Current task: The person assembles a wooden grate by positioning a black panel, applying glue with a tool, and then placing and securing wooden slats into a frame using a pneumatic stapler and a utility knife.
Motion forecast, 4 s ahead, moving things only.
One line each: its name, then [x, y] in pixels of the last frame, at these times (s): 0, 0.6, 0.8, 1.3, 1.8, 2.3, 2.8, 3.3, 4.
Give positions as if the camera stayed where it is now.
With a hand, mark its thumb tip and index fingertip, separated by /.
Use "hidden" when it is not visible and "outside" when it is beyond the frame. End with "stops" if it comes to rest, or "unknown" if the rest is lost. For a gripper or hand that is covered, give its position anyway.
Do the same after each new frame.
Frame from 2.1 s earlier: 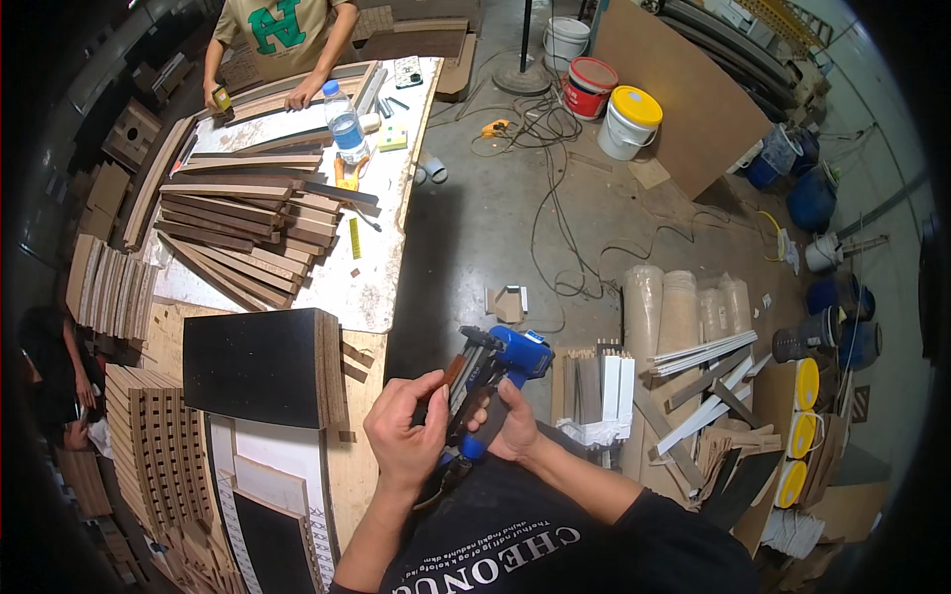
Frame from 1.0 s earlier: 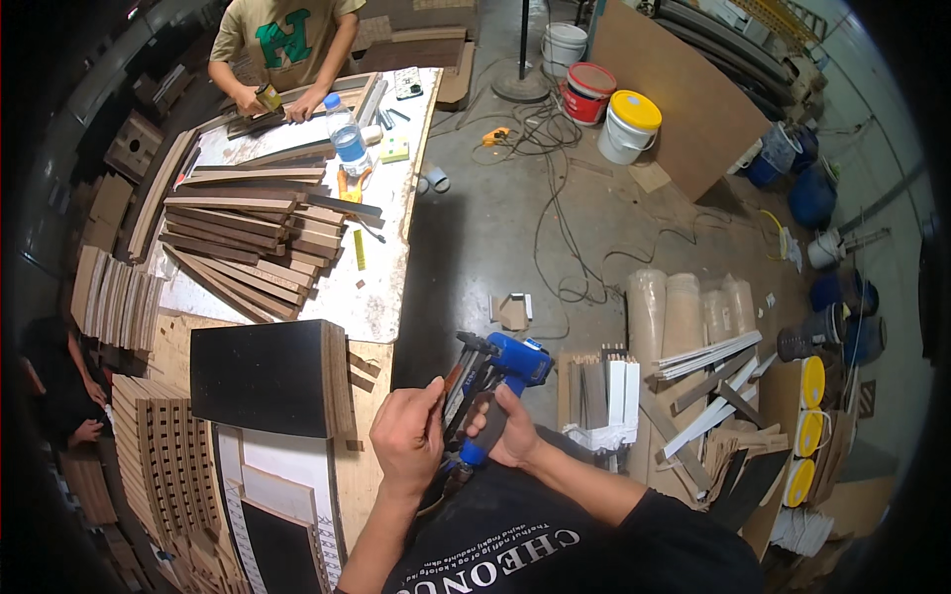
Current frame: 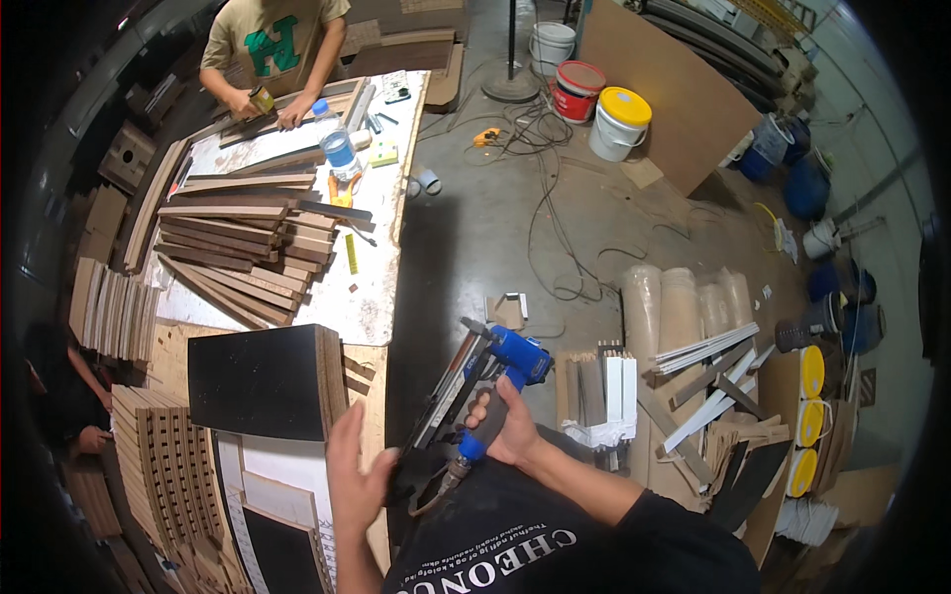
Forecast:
blue pneumatic nail gun: [483, 377] [470, 384] [469, 390] [428, 454] outside outside outside stops
left hand: [392, 453]/[357, 408] [323, 422]/[361, 397] [361, 419]/[391, 397] [361, 518]/[381, 478] outside outside outside outside outside
right hand: [503, 376]/[487, 400] [481, 387]/[476, 408] [484, 391]/[482, 415] [449, 458]/[453, 450] outside/[422, 591] outside [313, 503]/[293, 477] [302, 581]/[278, 571] [301, 585]/[282, 575]

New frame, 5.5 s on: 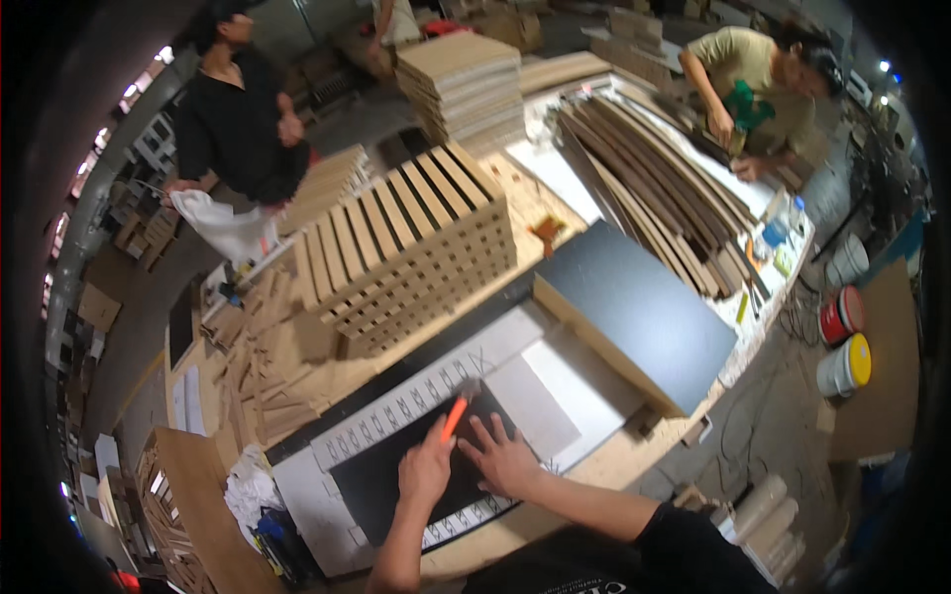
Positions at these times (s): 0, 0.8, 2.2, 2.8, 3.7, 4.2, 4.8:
orange-handled claw hammer: [453, 419] [423, 534] [306, 543] stops
black-backed wooden slatted panel: [423, 468] [423, 468] [423, 468] [423, 468] [451, 496] [410, 471] [416, 464]
left hand: [449, 445]/[438, 420] [429, 550]/[426, 525] [388, 504]/[364, 489] [394, 504]/[374, 486] [370, 530]/[359, 509] [292, 496]/[337, 499] [299, 492]/[317, 488]
right hand: [483, 486]/[461, 440] [496, 464]/[467, 429] [542, 408]/[553, 408] [554, 397]/[560, 394] [574, 441]/[572, 438] [525, 422]/[547, 413] [513, 416]/[515, 393]

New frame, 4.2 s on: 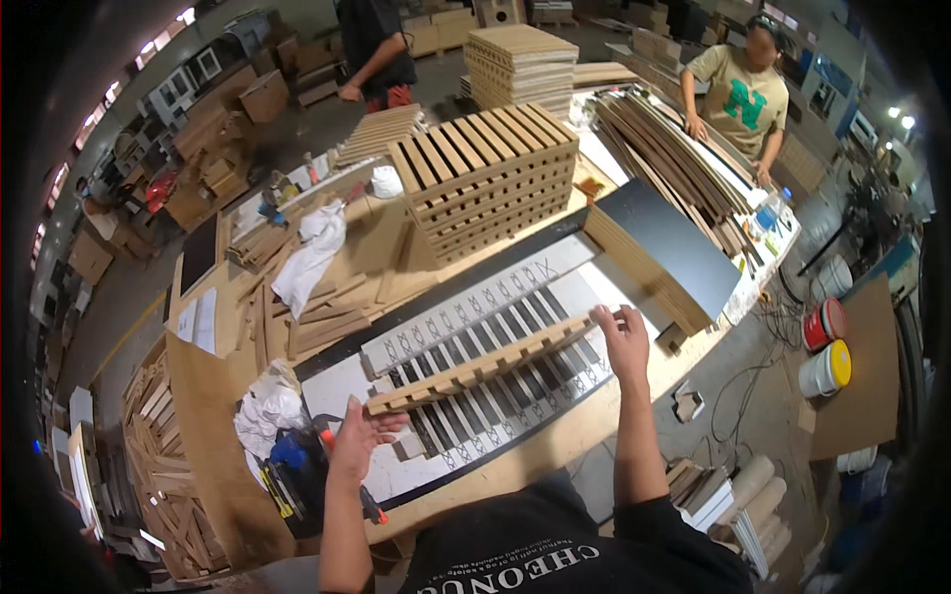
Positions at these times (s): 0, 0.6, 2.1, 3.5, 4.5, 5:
black-backed wooden slatted panel: [487, 365] [494, 357] [443, 385] [463, 378] [480, 381] [483, 380]
left hand: [349, 398]/[395, 407] [358, 393]/[373, 395] [349, 395]/[326, 347] [324, 403]/[321, 378] [401, 424]/[395, 416] [390, 421]/[400, 418]
right hand: [598, 312]/[608, 315] [592, 303]/[588, 290] [575, 407]/[552, 412] [599, 432]/[590, 401] [564, 353]/[565, 331] [425, 470]/[409, 423]

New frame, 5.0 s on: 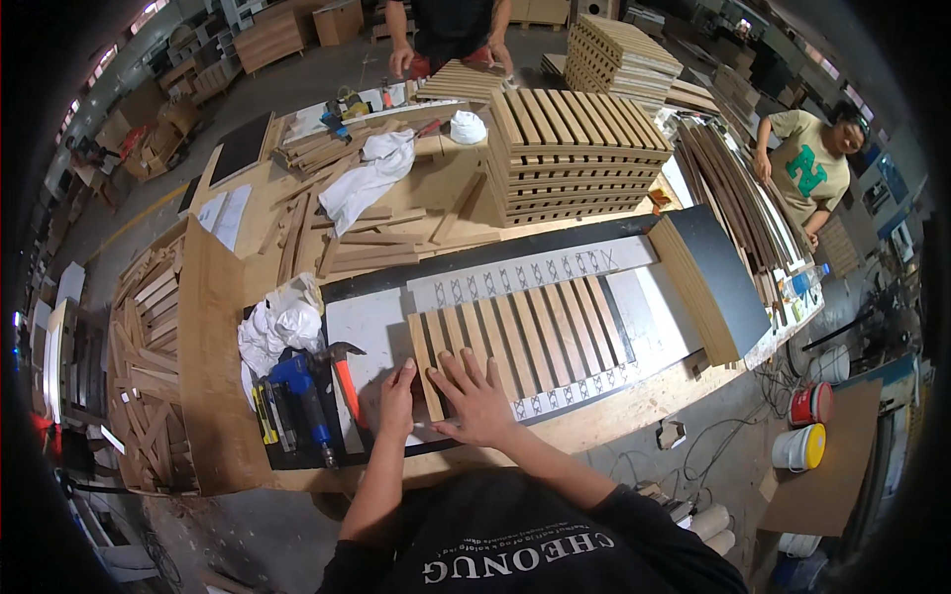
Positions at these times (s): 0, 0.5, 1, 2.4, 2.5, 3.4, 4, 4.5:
left hand: [408, 363]/[417, 363] [415, 365]/[420, 365] [422, 361]/[420, 359] [521, 369]/[470, 348] [516, 371]/[463, 351] [467, 391]/[422, 373] [433, 372]/[408, 362] [418, 374]/[403, 368]
right hand: [436, 424]/[434, 371] [441, 427]/[445, 369] [462, 418]/[472, 362] [588, 340]/[597, 313] [589, 340]/[596, 313] [592, 341]/[593, 314] [598, 338]/[598, 310] [599, 337]/[599, 310]

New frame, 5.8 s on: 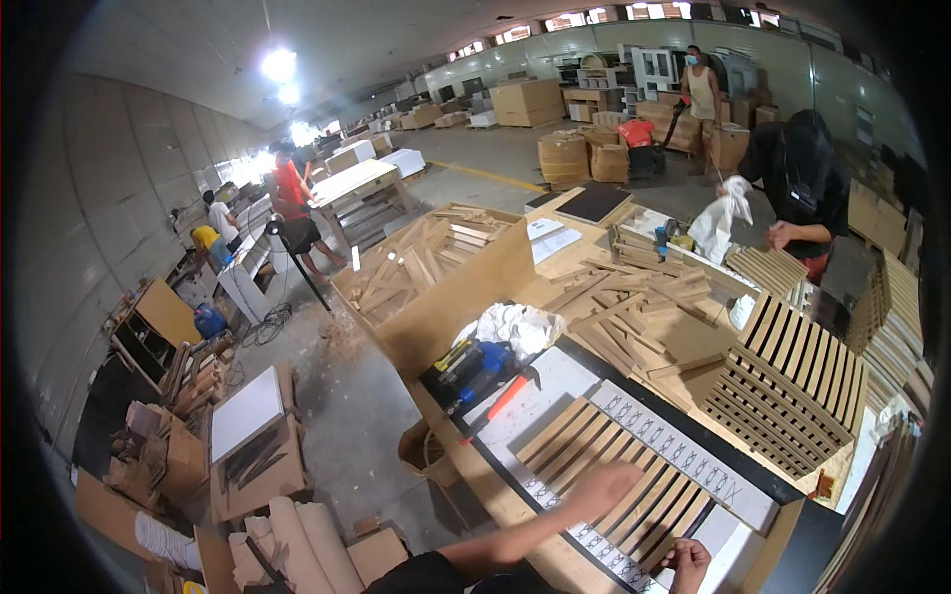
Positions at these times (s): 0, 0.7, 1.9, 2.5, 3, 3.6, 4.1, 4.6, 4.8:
black-backed wooden slatted panel: [614, 480] [614, 480] [614, 480] [614, 480] [614, 480] [604, 483] [598, 520] [657, 480] [635, 476]
left hand: [635, 482]/[640, 476] [663, 586]/[676, 581] [607, 535]/[624, 487] [592, 548]/[618, 518] [574, 536]/[592, 494] [526, 428]/[515, 435] [516, 417]/[524, 410] [604, 459]/[598, 441] [599, 439]/[606, 436]
right hand: [681, 542]/[674, 546] [660, 567]/[645, 563] [633, 533]/[670, 508] [632, 539]/[675, 514] [644, 551]/[682, 524] [638, 553]/[681, 530] [663, 583]/[666, 566] [688, 573]/[678, 550] outside/[690, 541]

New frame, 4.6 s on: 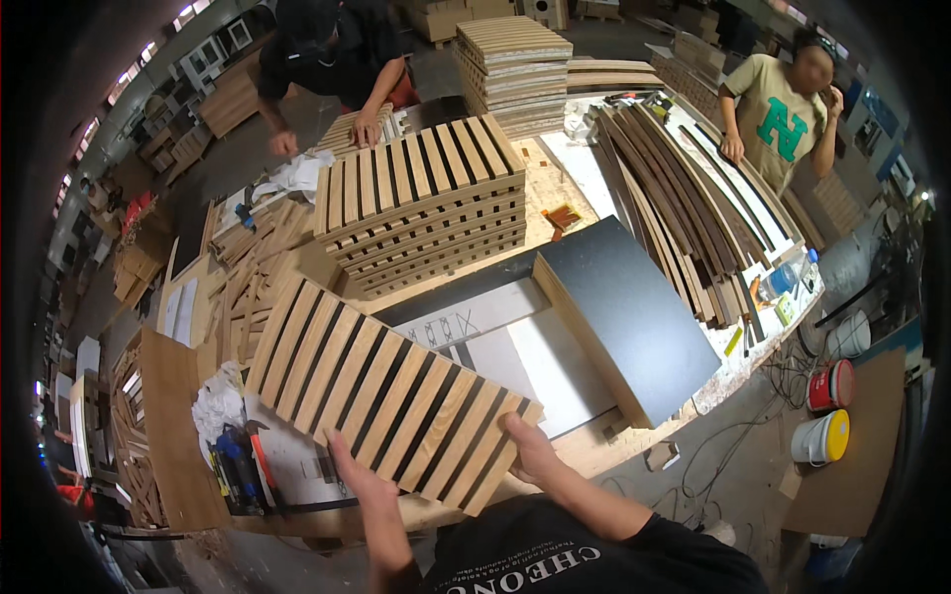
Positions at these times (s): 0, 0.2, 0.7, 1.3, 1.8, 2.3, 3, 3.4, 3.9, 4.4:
black-backed wooden slatted panel: [386, 395] [378, 406] [400, 417] [400, 400] [439, 400] [439, 404] [425, 393] [449, 302] [440, 318] [466, 309]
left hand: [330, 434]/[321, 422] [312, 425]/[322, 412] [345, 434]/[354, 416] [353, 417]/[316, 379] [418, 387]/[347, 308] [414, 418]/[360, 355] [399, 445]/[354, 401] [523, 532]/[399, 416] [540, 585]/[424, 540] outside/[319, 413]
right hand: [509, 416]/[484, 406] [540, 421]/[469, 401] [406, 394]/[404, 294] [433, 325]/[441, 272] [466, 323]/[457, 283] [466, 332]/[465, 293] [464, 408]/[459, 384] [479, 307]/[425, 316] [487, 336]/[432, 338] [524, 334]/[496, 325]

